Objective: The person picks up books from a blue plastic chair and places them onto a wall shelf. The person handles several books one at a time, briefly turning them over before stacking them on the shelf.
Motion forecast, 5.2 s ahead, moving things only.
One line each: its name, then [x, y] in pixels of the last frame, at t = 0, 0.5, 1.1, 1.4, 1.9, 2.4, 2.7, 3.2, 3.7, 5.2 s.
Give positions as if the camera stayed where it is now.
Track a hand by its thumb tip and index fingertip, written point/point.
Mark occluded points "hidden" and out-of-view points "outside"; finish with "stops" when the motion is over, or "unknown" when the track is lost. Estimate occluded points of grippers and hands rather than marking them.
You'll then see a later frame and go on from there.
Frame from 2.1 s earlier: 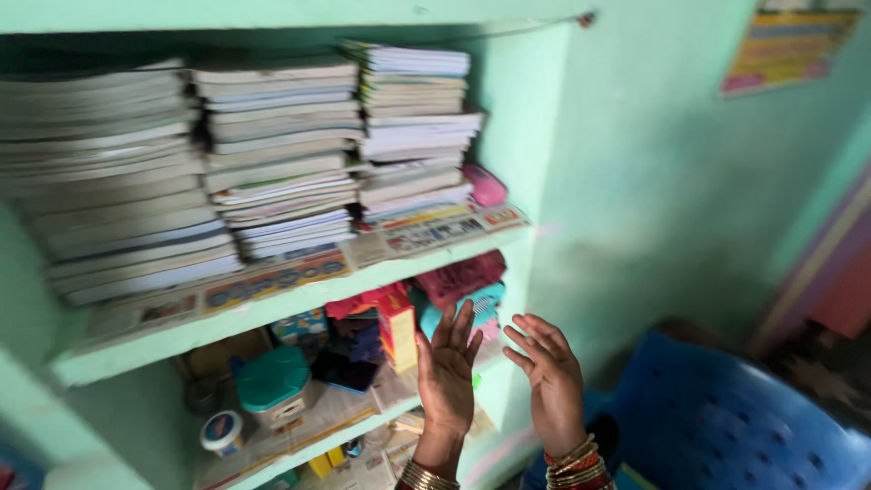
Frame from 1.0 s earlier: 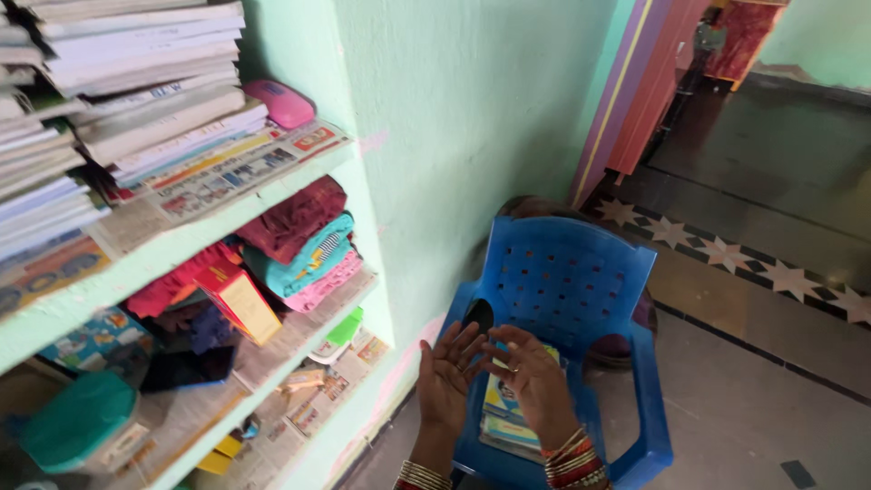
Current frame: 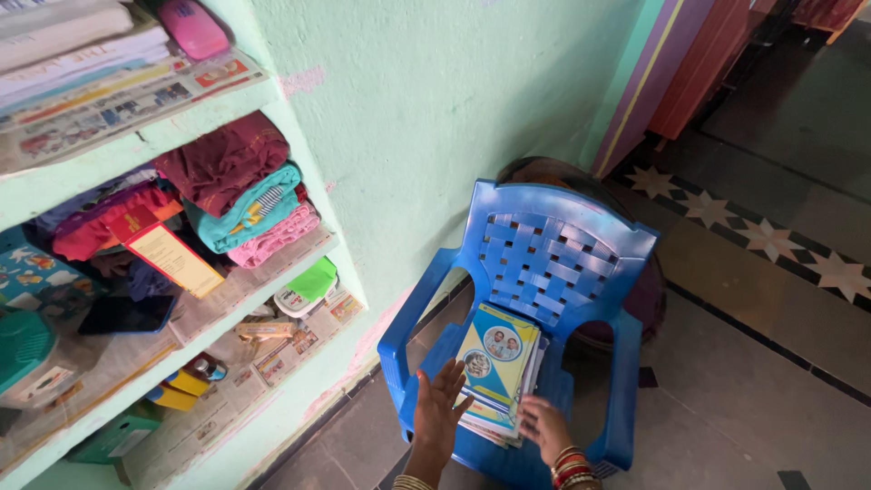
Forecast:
blue and yellow notebook: [495, 357] [491, 352] [489, 349] [489, 366] [493, 376] [493, 373] [494, 375] [511, 369] [506, 324] [509, 305]
left hand: [419, 371]/[454, 361] [428, 378]/[455, 371] [417, 384]/[442, 384] [416, 383]/[443, 383] [405, 390]/[435, 391] [402, 397]/[431, 396] [406, 396]/[432, 395] [440, 380]/[444, 370] [462, 353]/[461, 335] [464, 312]/[479, 282]
right hand: [527, 400]/[520, 393] [487, 402]/[496, 385] [472, 417]/[495, 390] [480, 422]/[495, 396] [500, 417]/[513, 426] [507, 405]/[510, 413] [509, 401]/[508, 394] [537, 385]/[534, 365] [569, 374]/[563, 341] [507, 374]/[553, 306]

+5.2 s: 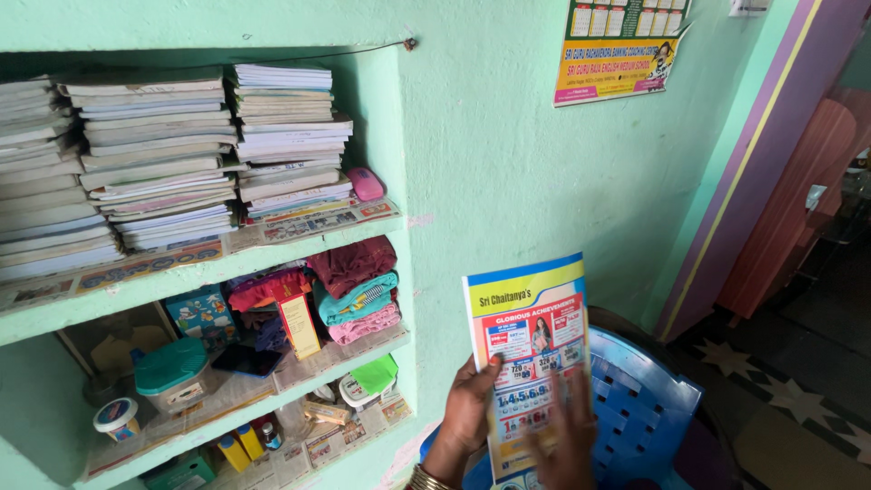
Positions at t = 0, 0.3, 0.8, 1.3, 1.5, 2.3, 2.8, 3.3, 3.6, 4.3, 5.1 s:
blue and yellow notebook: [531, 370] [537, 373] [541, 368] [474, 336] [471, 340] [414, 335] [367, 291] [337, 255] [337, 229] [345, 138] [305, 96]
left hand: [499, 359]/[512, 347] [490, 360]/[504, 349] [496, 359]/[497, 348] [542, 391]/[492, 345] [465, 363]/[483, 354] [359, 350]/[367, 333] [332, 354]/[315, 310] [311, 373]/[299, 302] [323, 333]/[308, 272] [346, 218]/[327, 168] [303, 135]/[287, 102]
right hand: [525, 422]/[559, 374] [583, 404]/[581, 386] [591, 407]/[592, 390] [543, 416]/[542, 390] [492, 436]/[493, 400] [493, 387]/[491, 370] [428, 348]/[429, 336] [395, 315]/[401, 302] [394, 281]/[398, 271] [397, 180]/[398, 169] [362, 122]/[356, 120]

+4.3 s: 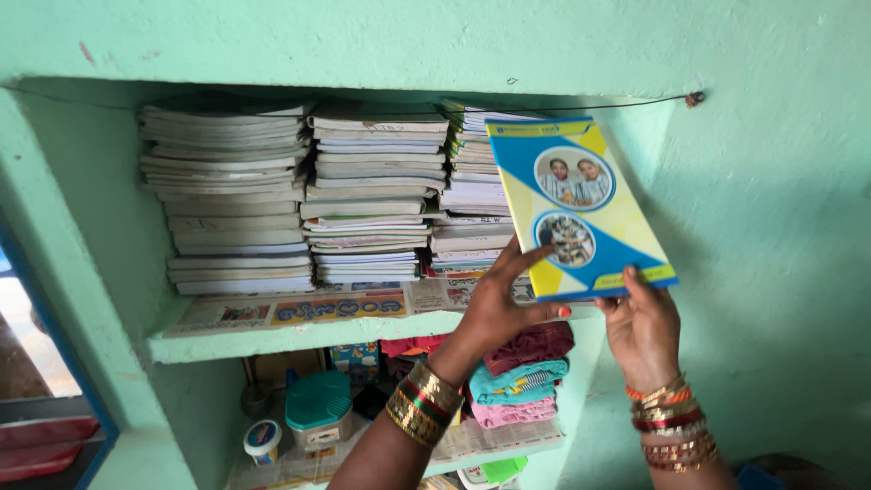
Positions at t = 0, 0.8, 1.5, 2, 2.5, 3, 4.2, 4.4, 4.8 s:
blue and yellow notebook: [577, 207] [526, 144] [525, 138] [523, 125] [520, 124] [513, 122] stops
left hand: [565, 316]/[551, 245] [521, 195]/[503, 149] [530, 165]/[504, 132] [506, 128]/[483, 114] [486, 163]/[493, 118] [470, 166]/[491, 118] [470, 157]/[478, 116] stops
right hand: [632, 271]/[633, 254] [588, 183]/[577, 178] [521, 220]/[574, 181] [520, 184]/[553, 136] [521, 170]/[542, 120] [533, 177]/[555, 127] [536, 179]/[535, 124] stops

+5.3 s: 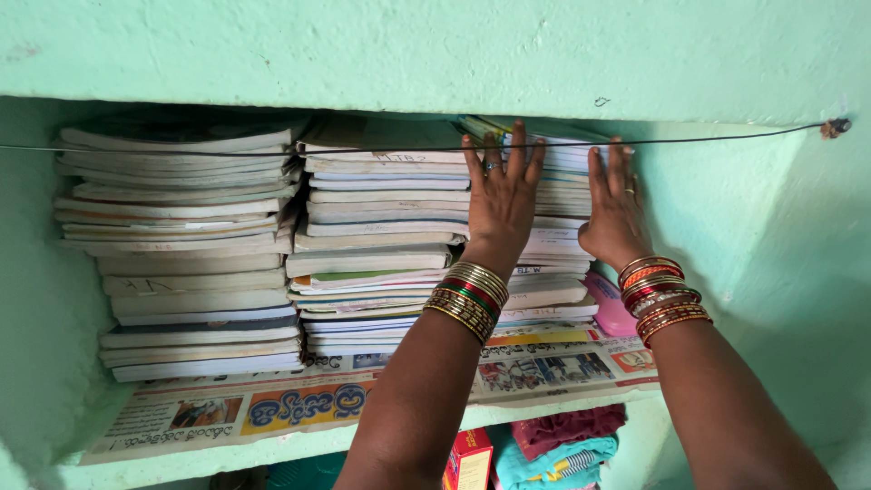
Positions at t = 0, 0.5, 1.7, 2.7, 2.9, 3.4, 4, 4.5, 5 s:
left hand: [520, 186]/[538, 135] [522, 191]/[535, 139] [522, 188]/[535, 139] [516, 186]/[534, 140] [516, 184]/[533, 138] [508, 187]/[528, 137] [629, 389]/[618, 347] outside outside
right hand: [594, 224]/[596, 147] [589, 217]/[618, 143] [622, 138]/[624, 123] [622, 143]/[611, 145] [611, 167]/[612, 159] [596, 245]/[605, 216] [684, 438]/[671, 394] outside outside

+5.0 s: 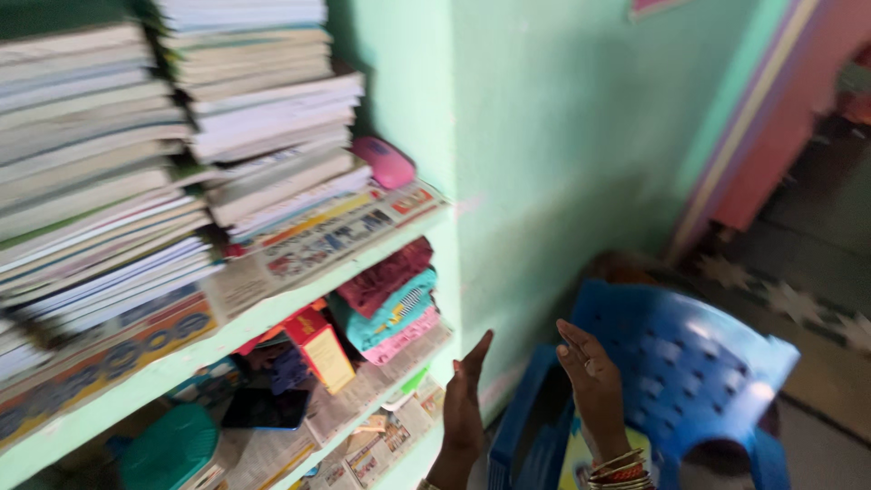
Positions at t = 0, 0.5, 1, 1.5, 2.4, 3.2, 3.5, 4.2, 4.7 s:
blue and yellow notebook: [585, 456] [585, 456] [585, 456] [585, 456] [601, 455] [611, 466] [615, 465] [621, 444] [646, 370]
left hand: [453, 361]/[487, 336] [516, 414]/[548, 402] [574, 446]/[599, 436] [562, 472]/[578, 463] outside/[550, 486] [548, 478]/[559, 477] [549, 481]/[559, 477] [570, 461]/[580, 468] [626, 418]/[618, 390]
right hand: [563, 346]/[562, 324] [664, 439]/[665, 422] [709, 468]/[707, 452] outside outside outside outside outside/[691, 466] [745, 459]/[725, 417]

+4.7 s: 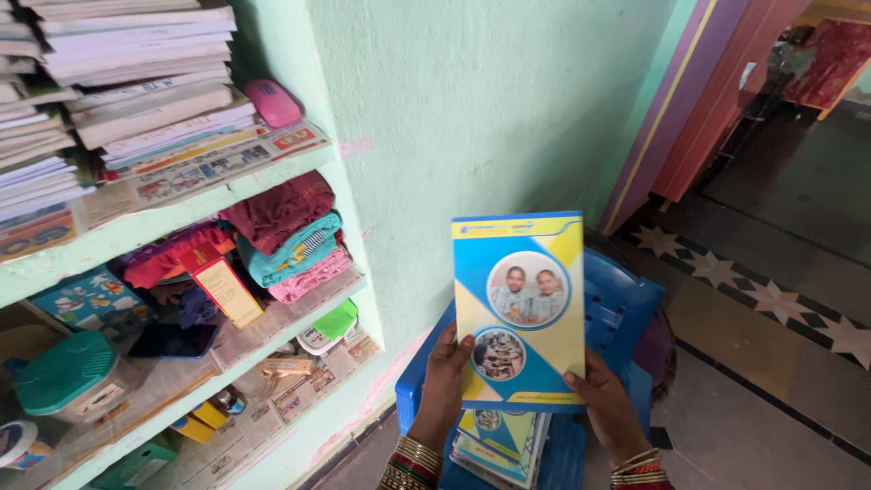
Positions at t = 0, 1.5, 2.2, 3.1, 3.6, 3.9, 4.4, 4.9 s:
blue and yellow notebook: [519, 310] [517, 288] [478, 289] [339, 216] [257, 153] [213, 83] outside outside
left hand: [470, 339]/[472, 319] [493, 316]/[438, 281] [447, 324]/[462, 305] [291, 352]/[221, 239] [214, 330]/[160, 207] [178, 253]/[113, 130] [154, 108]/outside outside
right hand: [566, 372]/[563, 342] [581, 338]/[579, 325] [531, 334]/[555, 293] [433, 265]/[428, 240] [346, 210]/[351, 182] [307, 145]/[306, 117] [292, 39]/[287, 23] outside

